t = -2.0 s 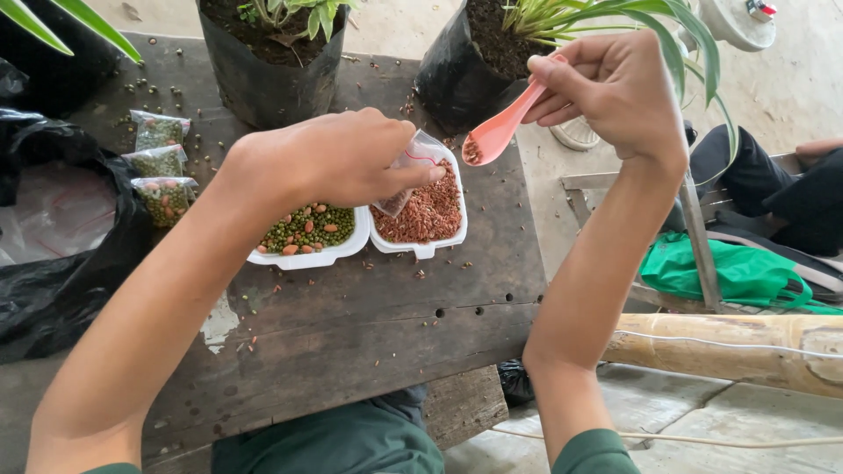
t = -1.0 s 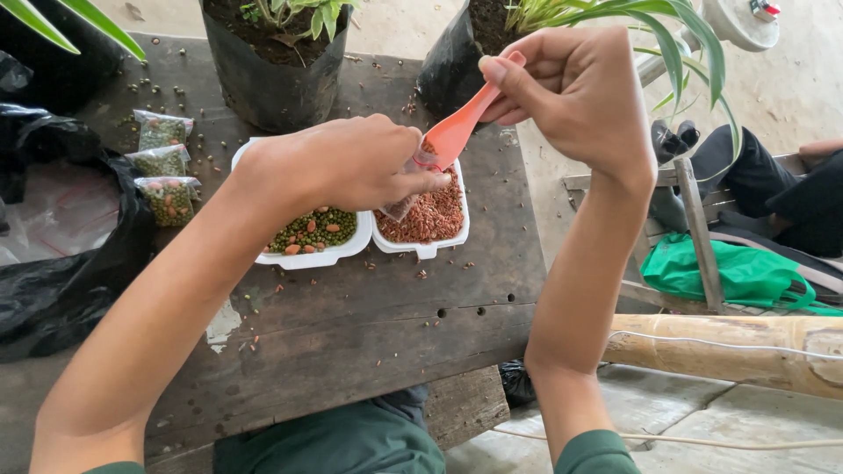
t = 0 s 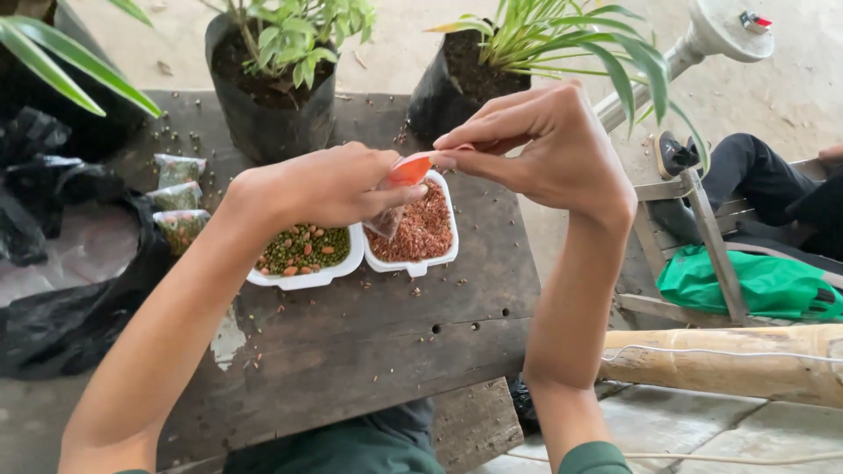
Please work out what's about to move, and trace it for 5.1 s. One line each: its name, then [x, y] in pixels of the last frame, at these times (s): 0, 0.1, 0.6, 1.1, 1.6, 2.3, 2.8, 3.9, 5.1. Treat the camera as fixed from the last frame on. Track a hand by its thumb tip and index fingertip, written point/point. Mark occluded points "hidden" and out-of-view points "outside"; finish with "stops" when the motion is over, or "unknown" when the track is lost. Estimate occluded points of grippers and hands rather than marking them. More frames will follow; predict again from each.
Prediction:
pink plastic spoon: [421, 163] [435, 150] [470, 128] [451, 159] [450, 165] [461, 168] [468, 169] [448, 96] [469, 162]
small clear zip bag of red rice: [390, 204] [393, 201] [380, 158] [356, 132] [389, 166] [392, 181] [403, 194] [378, 156] [381, 172]
left hand: [425, 193]/[381, 203] [428, 189]/[383, 205] [409, 152]/[381, 172] [369, 93]/[382, 134] [417, 182]/[377, 181] [415, 199]/[371, 186] [427, 216]/[384, 199] [406, 170]/[394, 158] [403, 188]/[391, 171]
right hand: [438, 163]/[437, 147] [457, 148]/[459, 130] [504, 109]/[502, 116] [479, 131]/[477, 143] [478, 138]/[471, 142] [497, 126]/[481, 144] [515, 129]/[496, 147] [444, 54]/[464, 52] [491, 140]/[492, 150]

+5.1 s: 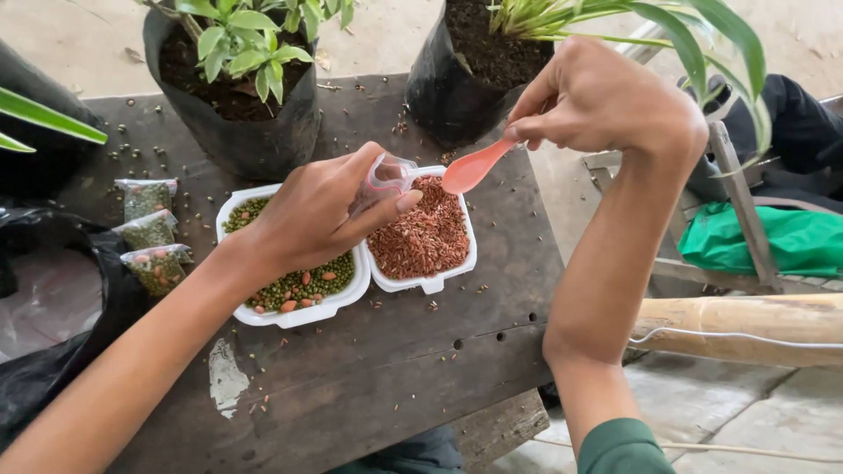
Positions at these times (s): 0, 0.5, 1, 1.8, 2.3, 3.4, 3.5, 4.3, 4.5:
pink plastic spoon: [485, 159] [459, 172] [491, 163] [454, 175] [378, 213] [459, 169] [454, 174] [502, 155] [510, 150]
small clear zip bag of red rice: [382, 184] [380, 185] [388, 198] [398, 205] [390, 199] [375, 173] [377, 172] [395, 197] [400, 202]
left hand: [409, 204]/[393, 180] [408, 204]/[388, 181] [418, 228]/[369, 198] [437, 233]/[387, 209] [422, 220]/[407, 185] [417, 192]/[392, 160] [423, 198]/[392, 158] [434, 225]/[399, 190] [434, 229]/[400, 199]
right hand: [511, 132]/[511, 143] [480, 144]/[473, 159] [515, 138]/[517, 148] [480, 154]/[479, 161] [392, 231]/[387, 211] [479, 145]/[482, 159] [470, 151]/[473, 163] [521, 131]/[530, 139] [533, 128]/[532, 134]

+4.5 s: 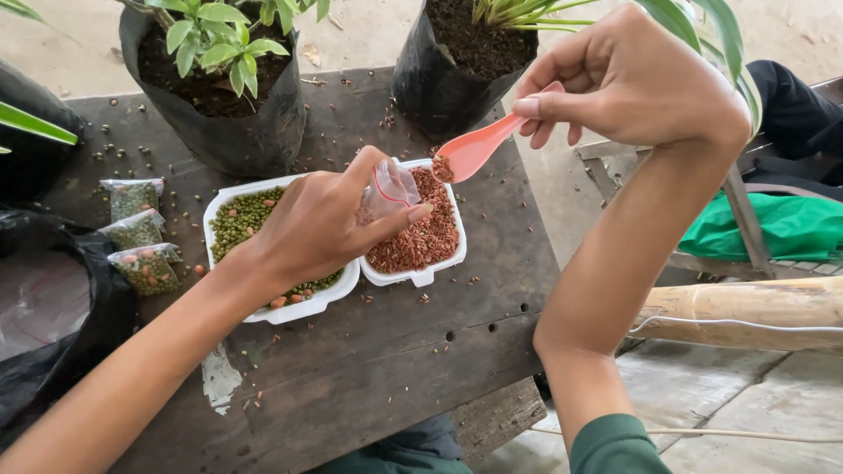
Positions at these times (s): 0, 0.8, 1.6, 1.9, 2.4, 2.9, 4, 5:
pink plastic spoon: [493, 136] [399, 180] [436, 159] [498, 115] [451, 158] [456, 129] [424, 143] [498, 144]
small clear zip bag of red rice: [386, 192] [388, 196] [370, 188] [340, 189] [360, 166] [427, 160] [371, 157] [397, 188]
left hand: [419, 218]/[386, 190] [424, 222]/[381, 192] [414, 213]/[388, 169] [344, 137]/[393, 193] [408, 182]/[367, 179] [461, 203]/[406, 184] [419, 194]/[316, 167] [435, 219]/[359, 216]
right hand: [514, 112]/[515, 119] [415, 163]/[412, 180] [458, 146]/[462, 149] [528, 99]/[542, 90] [471, 151]/[462, 144] [466, 116]/[467, 124] [456, 131]/[436, 135] [520, 126]/[520, 130]

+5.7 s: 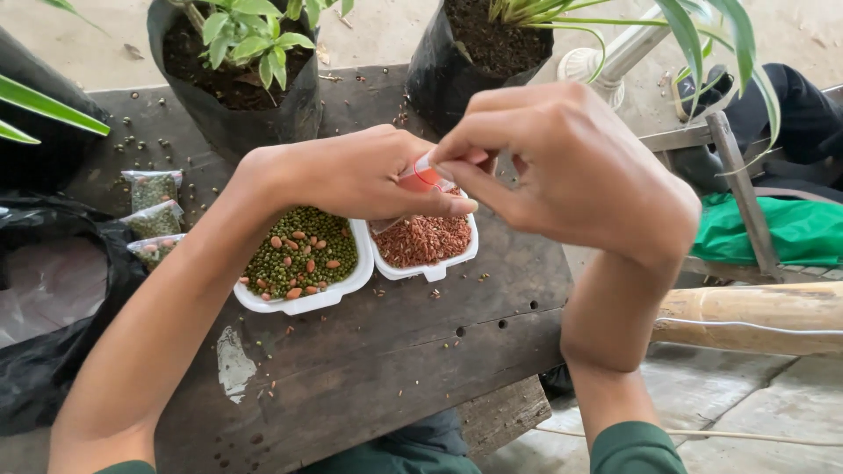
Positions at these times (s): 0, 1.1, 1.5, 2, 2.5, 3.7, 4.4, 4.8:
pink plastic spoon: [428, 172] [463, 154] [458, 161] [511, 132] [466, 147] [513, 87] [493, 147] [468, 170]
small clear zip bag of red rice: [411, 188] [405, 163] [400, 161] [395, 173] [412, 176] [418, 148] [411, 151] [410, 150]
left hand: [468, 210]/[397, 186] [447, 205]/[399, 166] [443, 190]/[382, 167] [442, 189]/[404, 196] [457, 209]/[396, 189] [469, 188]/[460, 162] [443, 192]/[378, 163] [433, 189]/[379, 162]
right hand: [440, 169]/[444, 171] [484, 130]/[481, 148] [468, 139]/[472, 154] [539, 112]/[544, 124] [487, 130]/[489, 134] [548, 33]/[561, 58] [508, 127]/[516, 132] [483, 148]/[485, 160]

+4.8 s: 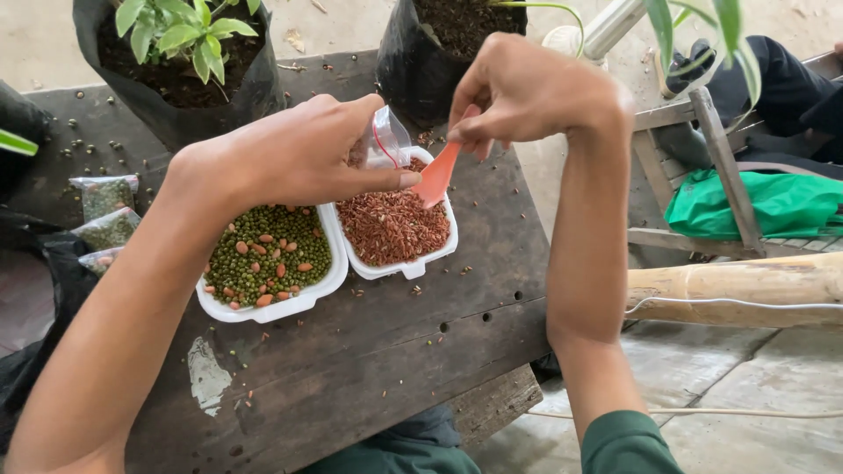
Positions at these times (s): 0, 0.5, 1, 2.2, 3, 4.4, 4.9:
pink plastic spoon: [445, 161] [465, 140] [469, 123] [525, 27] [453, 149] [453, 160] [471, 138]
small clear zip bag of red rice: [382, 142] [373, 157] [392, 171] [367, 154] [382, 151] [375, 161] [391, 181]
left hand: [408, 183]/[350, 156] [403, 194]/[343, 174] [425, 207]/[375, 185] [427, 160]/[380, 212] [420, 188]/[326, 170] [405, 196]/[325, 179] [421, 216]/[345, 194]
right hand: [460, 136]/[462, 149] [477, 115]/[483, 126] [491, 101]/[498, 105] outside [468, 121]/[469, 136] [465, 133]/[468, 137] [496, 109]/[500, 118]

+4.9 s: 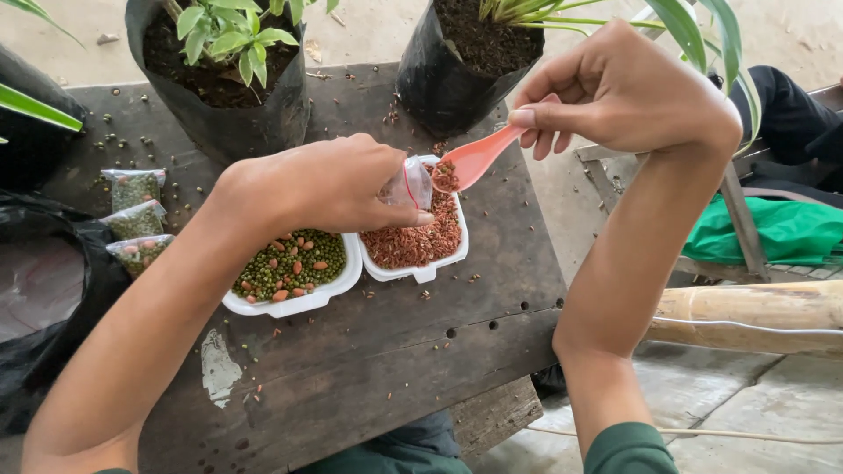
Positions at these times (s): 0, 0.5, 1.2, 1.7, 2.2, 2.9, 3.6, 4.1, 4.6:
pink plastic spoon: [487, 149] [447, 153] [470, 104] [514, 90] [456, 152] [444, 150] [458, 137] [450, 145] [451, 142]
small clear zip bag of red rice: [408, 187] [415, 176] [417, 148] [359, 142] [373, 173] [367, 159] [340, 141] [335, 148] [338, 154]
left hand: [435, 222]/[364, 197] [455, 207]/[377, 188] [472, 197]/[467, 157] [393, 174]/[390, 114] [391, 149]/[404, 181] [336, 115]/[397, 109] [320, 83]/[375, 145] [373, 135]/[386, 151] [328, 120]/[359, 147]
right hand: [514, 123]/[516, 131] [457, 136]/[458, 145] [500, 64]/[501, 74] [558, 33]/[557, 51] [494, 120]/[476, 128] [467, 117]/[457, 133] [489, 105]/[469, 123] stops

